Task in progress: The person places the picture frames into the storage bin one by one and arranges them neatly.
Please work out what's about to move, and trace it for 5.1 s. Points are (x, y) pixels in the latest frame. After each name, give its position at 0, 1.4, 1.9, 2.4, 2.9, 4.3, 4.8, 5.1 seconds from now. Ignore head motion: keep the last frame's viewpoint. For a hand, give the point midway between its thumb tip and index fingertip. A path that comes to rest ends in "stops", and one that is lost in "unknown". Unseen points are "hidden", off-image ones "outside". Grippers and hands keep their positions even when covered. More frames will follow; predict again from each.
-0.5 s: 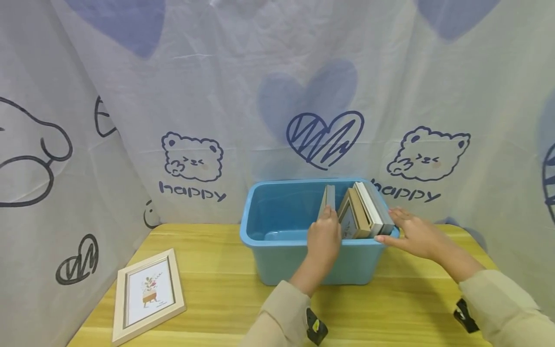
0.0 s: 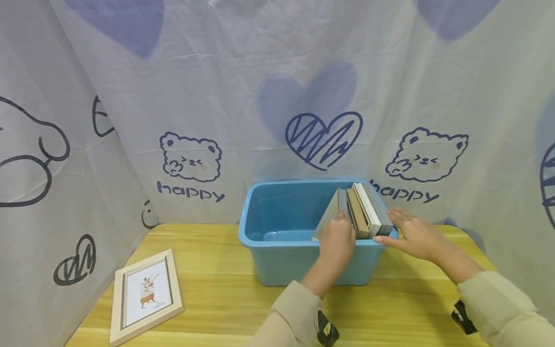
left hand: (343, 219) (333, 207) (294, 200) (258, 205) (232, 218) (177, 251) (179, 254) (181, 256)

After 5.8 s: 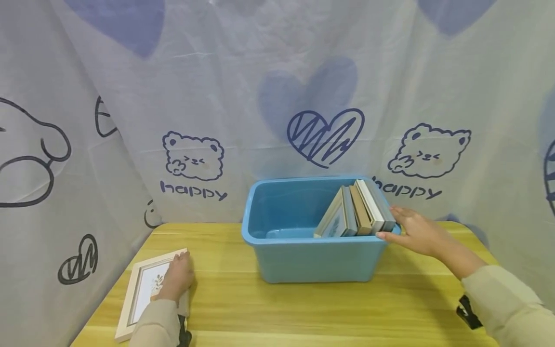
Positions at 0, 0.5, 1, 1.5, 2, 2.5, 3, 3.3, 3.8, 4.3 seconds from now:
cream picture frame with flower print: (155, 291) (159, 292) (164, 292) (170, 295) (173, 299) stops
left hand: (190, 257) (197, 260) (204, 264) (210, 271) (213, 282) (219, 285) (225, 270) stops

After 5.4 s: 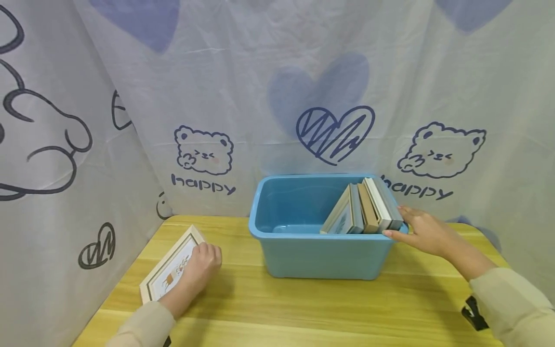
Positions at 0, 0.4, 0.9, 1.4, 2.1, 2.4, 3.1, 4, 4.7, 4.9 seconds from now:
cream picture frame with flower print: (175, 273) (183, 256) (192, 247) (192, 240) (197, 224) (201, 216) (223, 192) (259, 166) (290, 167) (297, 172)
left hand: (210, 249) (206, 233) (202, 224) (201, 217) (205, 203) (209, 197) (230, 172) (264, 149) (294, 156) (299, 165)

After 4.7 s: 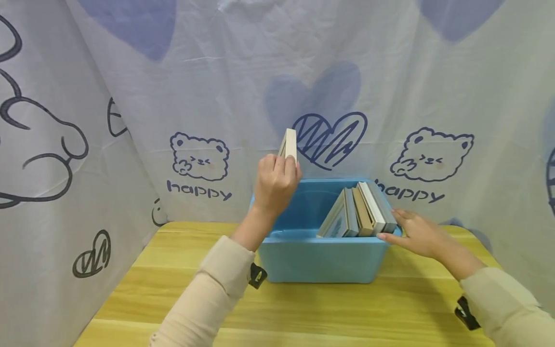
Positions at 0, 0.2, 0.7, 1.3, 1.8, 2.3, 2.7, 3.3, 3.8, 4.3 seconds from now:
cream picture frame with flower print: (285, 173) (292, 177) (303, 185) (314, 194) (320, 200) (327, 206) (331, 209) (333, 213) (325, 216) (326, 217)
left hand: (289, 162) (293, 170) (305, 180) (315, 190) (322, 200) (328, 210) (334, 212) (340, 221) (344, 225) (324, 214)

